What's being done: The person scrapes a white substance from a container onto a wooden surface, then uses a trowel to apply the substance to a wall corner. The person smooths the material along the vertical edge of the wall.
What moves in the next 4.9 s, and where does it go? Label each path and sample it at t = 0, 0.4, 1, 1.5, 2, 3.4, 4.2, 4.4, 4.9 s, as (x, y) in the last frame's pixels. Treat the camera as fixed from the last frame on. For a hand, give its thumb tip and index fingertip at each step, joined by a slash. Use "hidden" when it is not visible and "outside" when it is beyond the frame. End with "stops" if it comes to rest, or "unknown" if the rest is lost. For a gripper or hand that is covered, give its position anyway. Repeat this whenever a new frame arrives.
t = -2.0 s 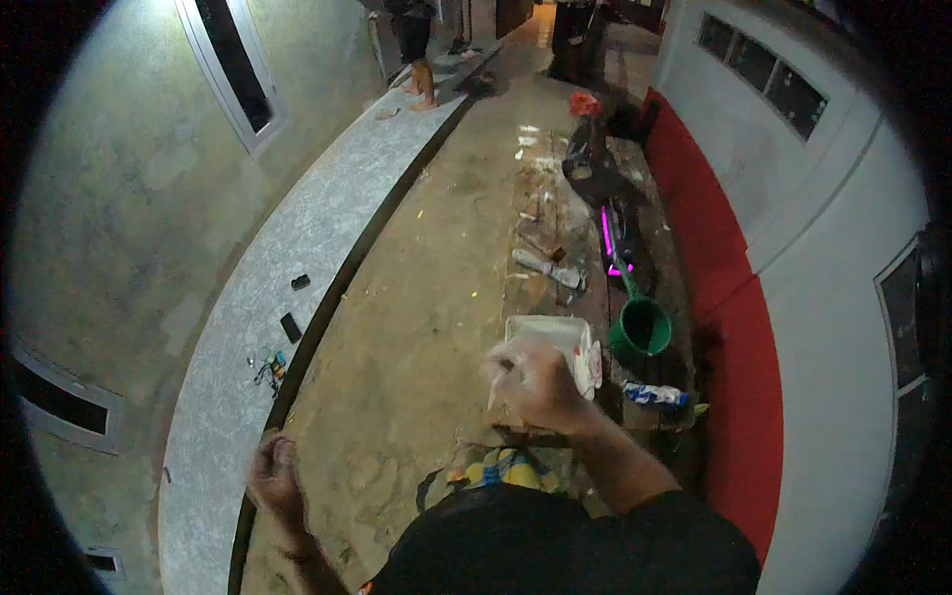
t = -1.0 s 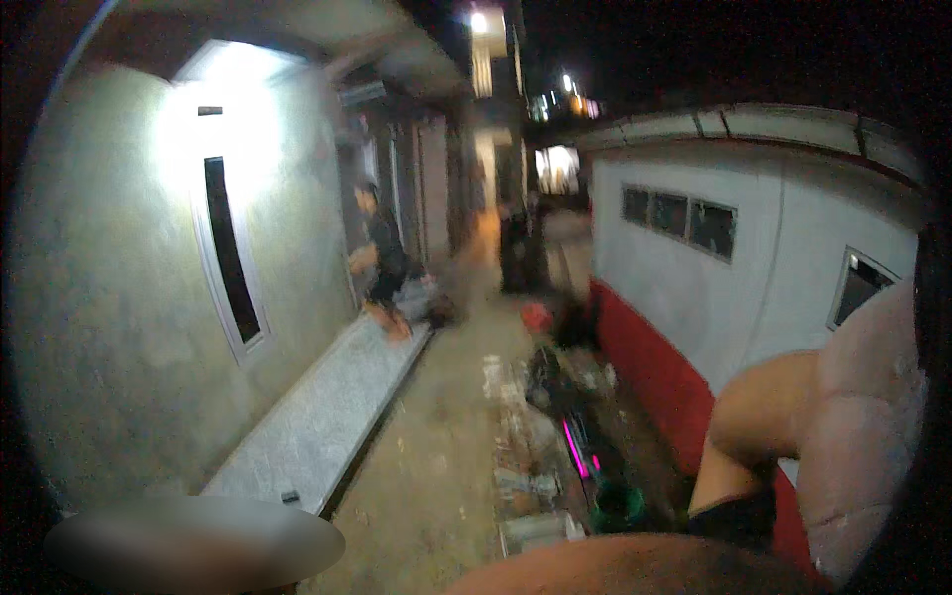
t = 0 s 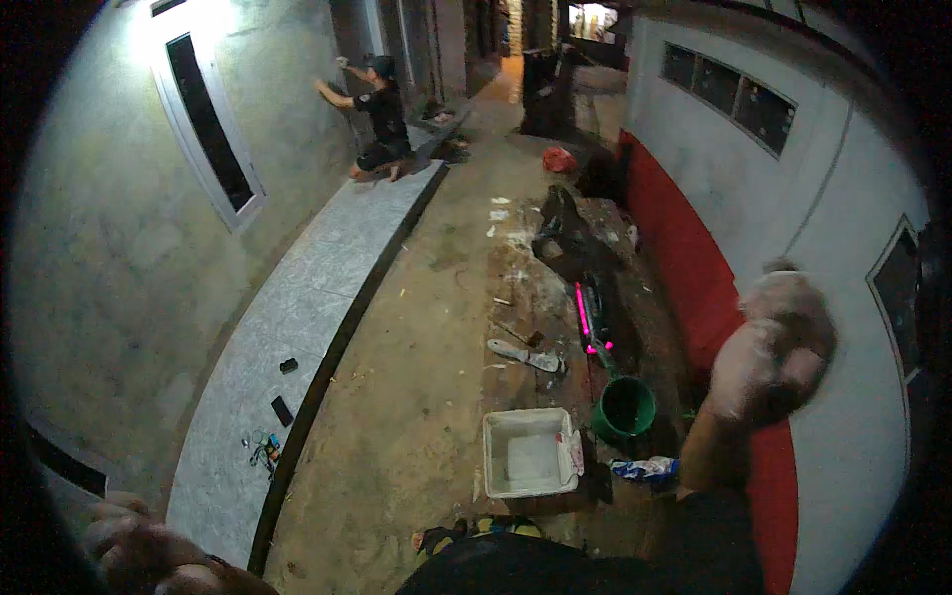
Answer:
putty knife with white residue: (525, 356) (525, 356) (474, 367) (343, 500) (286, 583) (659, 447) (514, 386) (540, 403) (521, 398)
rectangular brown sharpening stone: (515, 326) (515, 326) (515, 326) (515, 326) (515, 326) (525, 329) (548, 365) (551, 368) (549, 376)
left hand: (111, 556)/(83, 505) (386, 535)/(377, 532) (388, 589)/(383, 583) (322, 529)/(335, 531) (264, 566)/(264, 562) (515, 349)/(528, 332) (506, 382)/(517, 374) (506, 391)/(518, 386) (507, 393)/(517, 387)
right hand: (759, 316)/(756, 294) (506, 374)/(510, 362) (487, 357)/(479, 339) (387, 498)/(371, 479) (304, 590)/(306, 580) (660, 447)/(664, 443) (504, 389)/(531, 372) (505, 409)/(524, 411) (507, 393)/(528, 395)

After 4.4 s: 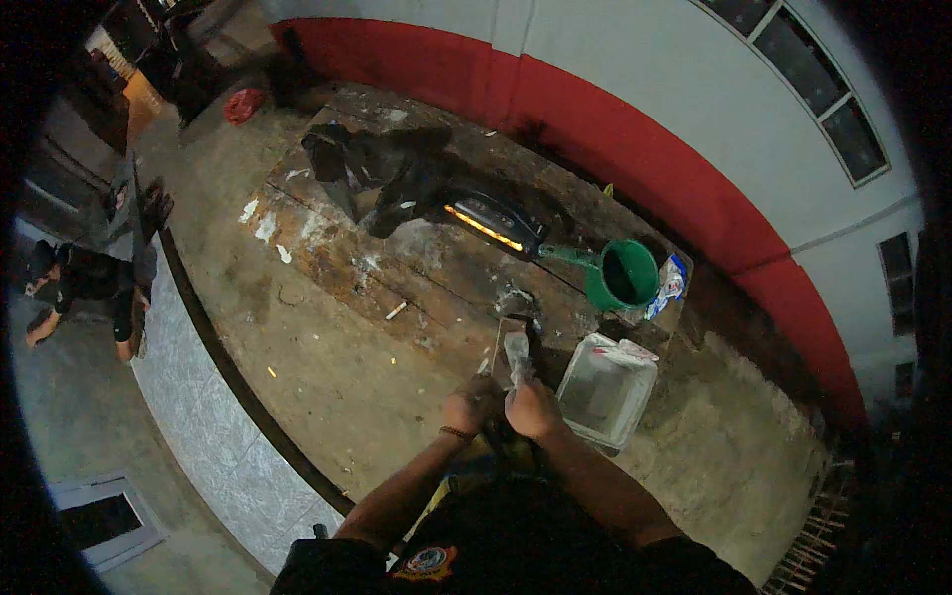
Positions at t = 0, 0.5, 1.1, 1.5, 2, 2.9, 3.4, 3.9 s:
putty knife with white residue: (521, 370) (513, 392) (512, 391) (519, 359) (509, 393) (546, 406) (543, 418) (627, 286)
left hand: (496, 401)/(494, 384) (494, 397)/(491, 381) (493, 399)/(492, 390) (493, 395)/(487, 378) (493, 395)/(490, 386) (506, 383)/(513, 378) (494, 370)/(496, 373) (494, 393)/(469, 371)
right hand: (512, 410)/(518, 388) (504, 405)/(512, 382) (511, 390)/(515, 379) (511, 386)/(507, 387) (504, 404)/(510, 372) (572, 418)/(540, 413) (552, 434)/(543, 415) (627, 291)/(632, 285)

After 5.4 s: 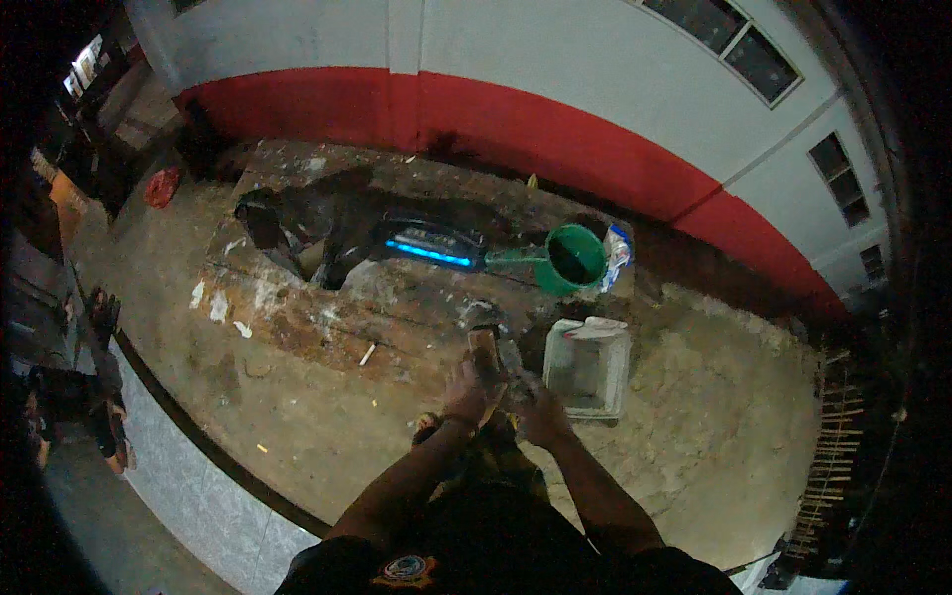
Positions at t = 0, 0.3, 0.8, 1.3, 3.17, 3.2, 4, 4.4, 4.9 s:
putty knife with white residue: (518, 376) (595, 278) (587, 260) (488, 396) (475, 381) (475, 383) (475, 406) (490, 393) (586, 379)
rectangular brown sharpening stone: (485, 360) (483, 358) (464, 365) stops
left hand: (499, 387)/(469, 361) (500, 375)/(469, 351) (456, 381)/(456, 368) (456, 396)/(448, 382) (456, 413)/(455, 396) (455, 416)/(454, 399) (451, 406)/(444, 389) (453, 414)/(443, 401) (445, 405)/(441, 389)
right hand: (513, 386)/(517, 365) (602, 295)/(605, 281) (595, 266)/(591, 256) (500, 424)/(494, 391) (471, 418)/(470, 402) (471, 417)/(470, 400) (476, 412)/(468, 383) (495, 425)/(495, 398) (588, 387)/(585, 379)

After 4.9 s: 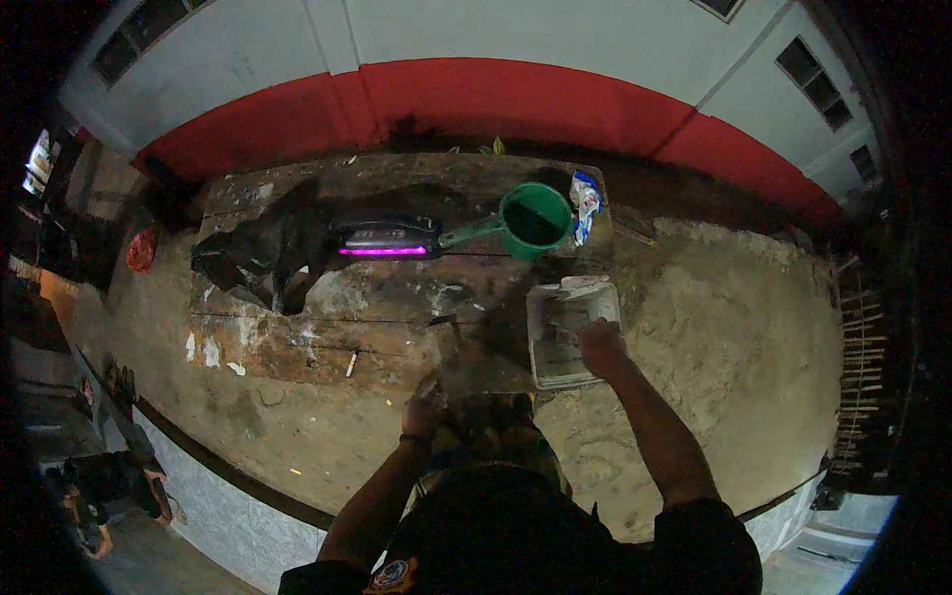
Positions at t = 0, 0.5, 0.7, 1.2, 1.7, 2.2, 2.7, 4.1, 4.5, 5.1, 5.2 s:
putty knife with white residue: (583, 339) (545, 354) (477, 381) (473, 391) (458, 367) (472, 354) (470, 387) (466, 384) (468, 372) (495, 367) (497, 344)
rectangular brown sharpening stone: (448, 354) (450, 352) (453, 348) (457, 350) (455, 348) (457, 348) (456, 349) (450, 347) (451, 352) (474, 325) (473, 327)
left hand: (443, 396)/(437, 381) (446, 398)/(441, 380) (449, 396)/(442, 382) (455, 395)/(447, 386) (462, 397)/(457, 387) (454, 390)/(449, 383) (457, 393)/(449, 382) (415, 266)/(404, 232) (451, 387)/(437, 362) (479, 379)/(472, 369) (476, 374)/(466, 364)
right hand: (587, 347)/(582, 340) (566, 374)/(564, 350) (490, 404)/(476, 378) (479, 404)/(465, 387) (467, 397)/(461, 372) (479, 400)/(473, 377) (470, 394)/(460, 367) (474, 412)/(473, 383) (473, 407)/(466, 375) (498, 378)/(496, 359) (502, 368)/(500, 350)

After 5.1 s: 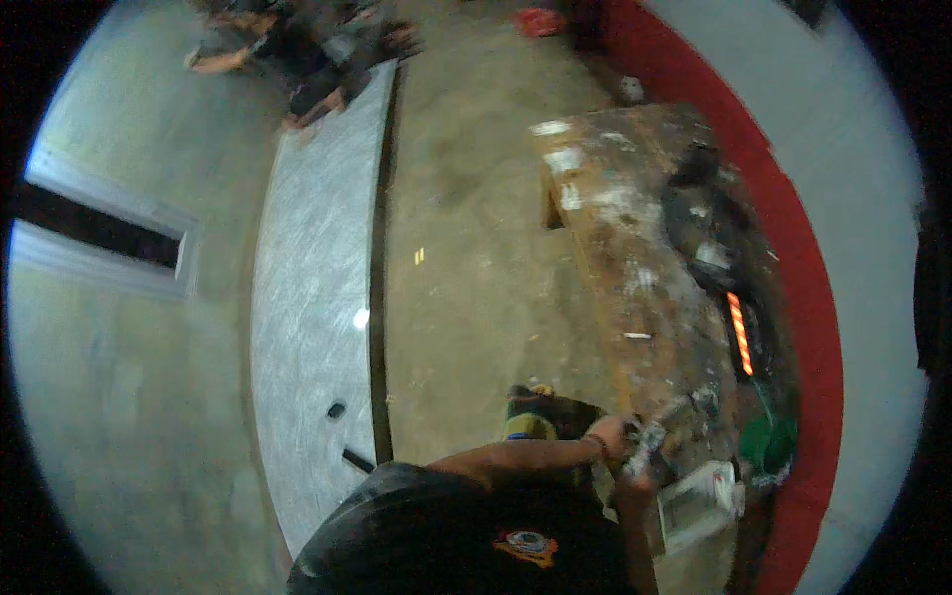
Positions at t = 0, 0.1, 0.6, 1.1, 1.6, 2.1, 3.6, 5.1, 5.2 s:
putty knife with white residue: (643, 452) (662, 446) (665, 447) (658, 436) (643, 446) (645, 437) (633, 429) (650, 426) (640, 433)
rectangular brown sharpening stone: (666, 416) (666, 417) (686, 403) (670, 407) (655, 411) (654, 409) (639, 402) stops
left hand: (630, 443)/(634, 432) (636, 439)/(640, 427) (650, 424)/(650, 411) (640, 426)/(638, 417) (627, 427)/(621, 418) (619, 436)/(612, 424) (607, 420)/(618, 406) (610, 435)/(624, 418) (610, 427)/(619, 410)
right hand: (634, 458)/(648, 451) (643, 459)/(655, 450) (655, 451)/(670, 433) (645, 453)/(651, 443) (635, 453)/(650, 438) (627, 452)/(640, 442) (616, 441)/(631, 430) (628, 447)/(639, 430) (628, 445)/(641, 431)

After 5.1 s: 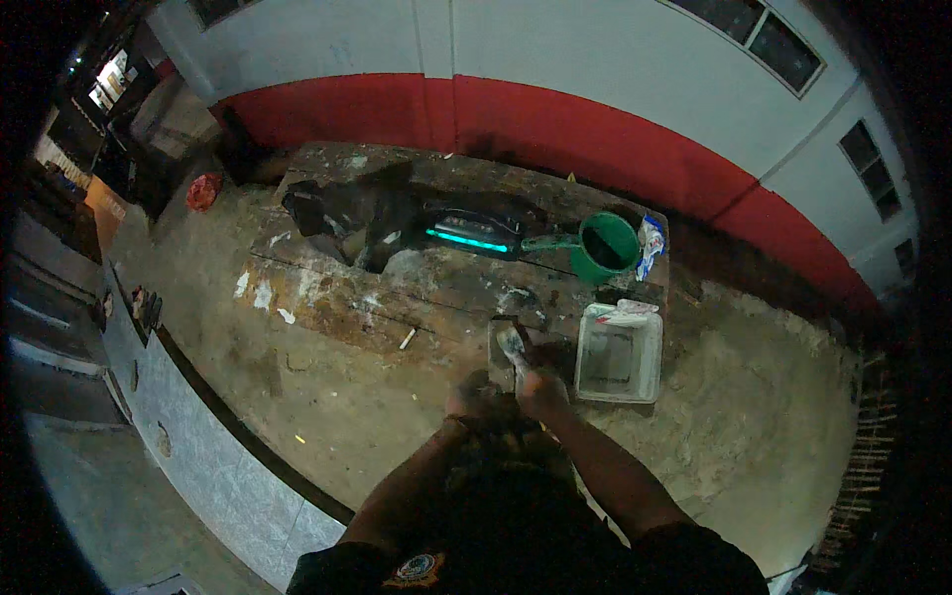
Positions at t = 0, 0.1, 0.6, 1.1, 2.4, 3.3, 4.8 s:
putty knife with white residue: (518, 358) (514, 373) (517, 387) (514, 352) (515, 362) (514, 385) (542, 403)
left hand: (499, 400)/(494, 379) (495, 394)/(488, 377) (497, 392)/(491, 380) (498, 386)/(493, 378) (506, 399)/(495, 390) (489, 388)/(486, 371) (515, 379)/(515, 374)
right hand: (522, 389)/(515, 370) (518, 389)/(514, 370) (519, 388)/(515, 366) (517, 389)/(516, 367) (515, 388)/(515, 364) (511, 380)/(508, 369) (547, 425)/(532, 409)

